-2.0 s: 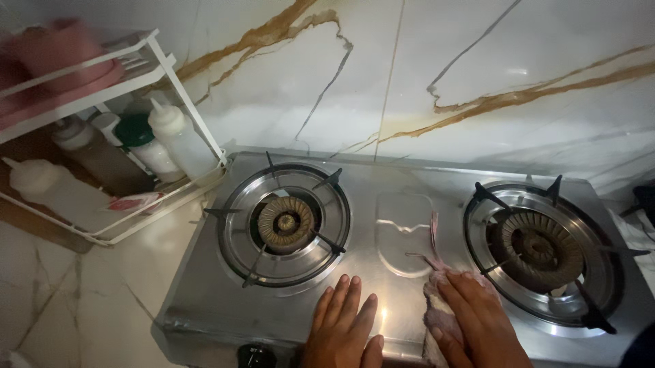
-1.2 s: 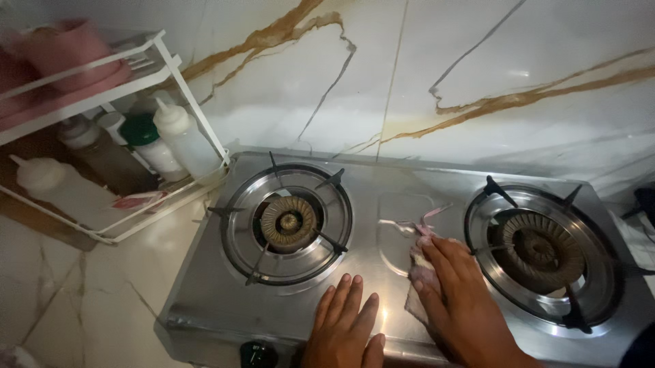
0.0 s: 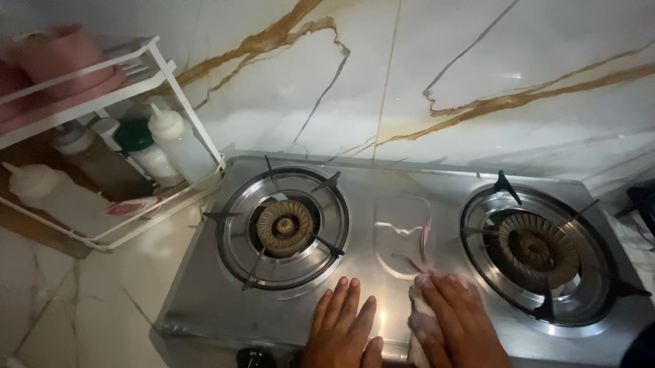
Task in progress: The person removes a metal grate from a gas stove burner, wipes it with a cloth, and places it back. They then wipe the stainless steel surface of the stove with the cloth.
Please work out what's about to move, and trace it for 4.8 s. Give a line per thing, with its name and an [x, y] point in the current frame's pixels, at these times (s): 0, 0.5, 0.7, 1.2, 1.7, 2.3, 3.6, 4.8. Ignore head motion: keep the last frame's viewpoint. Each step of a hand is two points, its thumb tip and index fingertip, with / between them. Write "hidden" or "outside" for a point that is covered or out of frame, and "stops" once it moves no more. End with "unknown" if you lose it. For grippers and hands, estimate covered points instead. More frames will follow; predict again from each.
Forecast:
pink and white cloth: [424, 305] [408, 271] [402, 250] [405, 270] [445, 315] [413, 303] [428, 259] [441, 292]
left hand: [376, 340]/[368, 302] [378, 342]/[370, 300] [378, 341]/[370, 302] [378, 339]/[370, 300] [375, 338]/[369, 302] [375, 341]/[370, 305] [436, 296]/[419, 250] [447, 329]/[436, 287]
right hand: [423, 327]/[428, 283] [403, 292]/[405, 249] [398, 269]/[401, 232] [400, 295]/[402, 251] [446, 341]/[446, 293] [419, 323]/[413, 267] [487, 352]/[469, 311] [489, 353]/[473, 311]

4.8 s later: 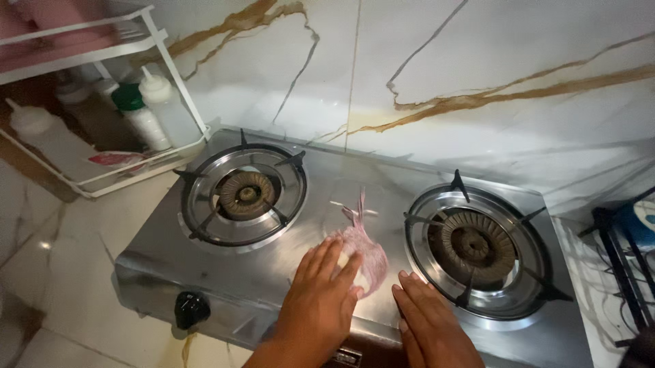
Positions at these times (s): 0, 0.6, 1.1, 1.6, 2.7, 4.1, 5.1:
pink and white cloth: [358, 258] [358, 215] [357, 213] [364, 269] [350, 207] [358, 208] [372, 254]
left hand: [357, 290]/[355, 253] [356, 240]/[356, 209] [361, 238]/[355, 206] [365, 309]/[363, 265] [352, 231]/[348, 200] [359, 229]/[358, 198] [377, 291]/[377, 248]

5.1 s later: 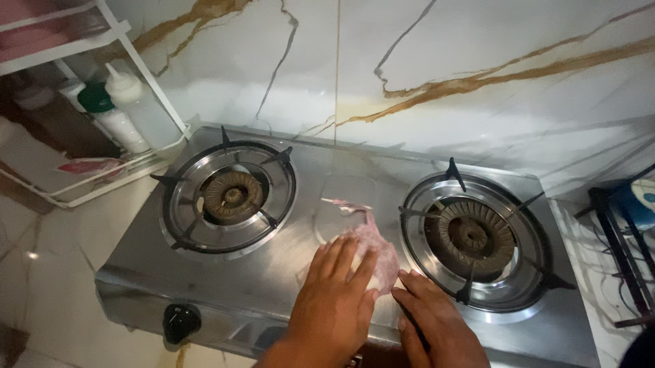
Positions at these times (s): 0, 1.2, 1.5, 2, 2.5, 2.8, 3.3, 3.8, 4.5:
pink and white cloth: [366, 256] [334, 225] [343, 252] [372, 234] [356, 190] [338, 178] [335, 207] [360, 245] [368, 199]
left hand: [373, 295]/[371, 249] [340, 253]/[329, 214] [352, 286]/[343, 242] [382, 268]/[374, 227] [358, 216]/[353, 182] [345, 200]/[337, 169] [336, 236]/[331, 200] [365, 278]/[361, 239] [373, 224]/[369, 193]

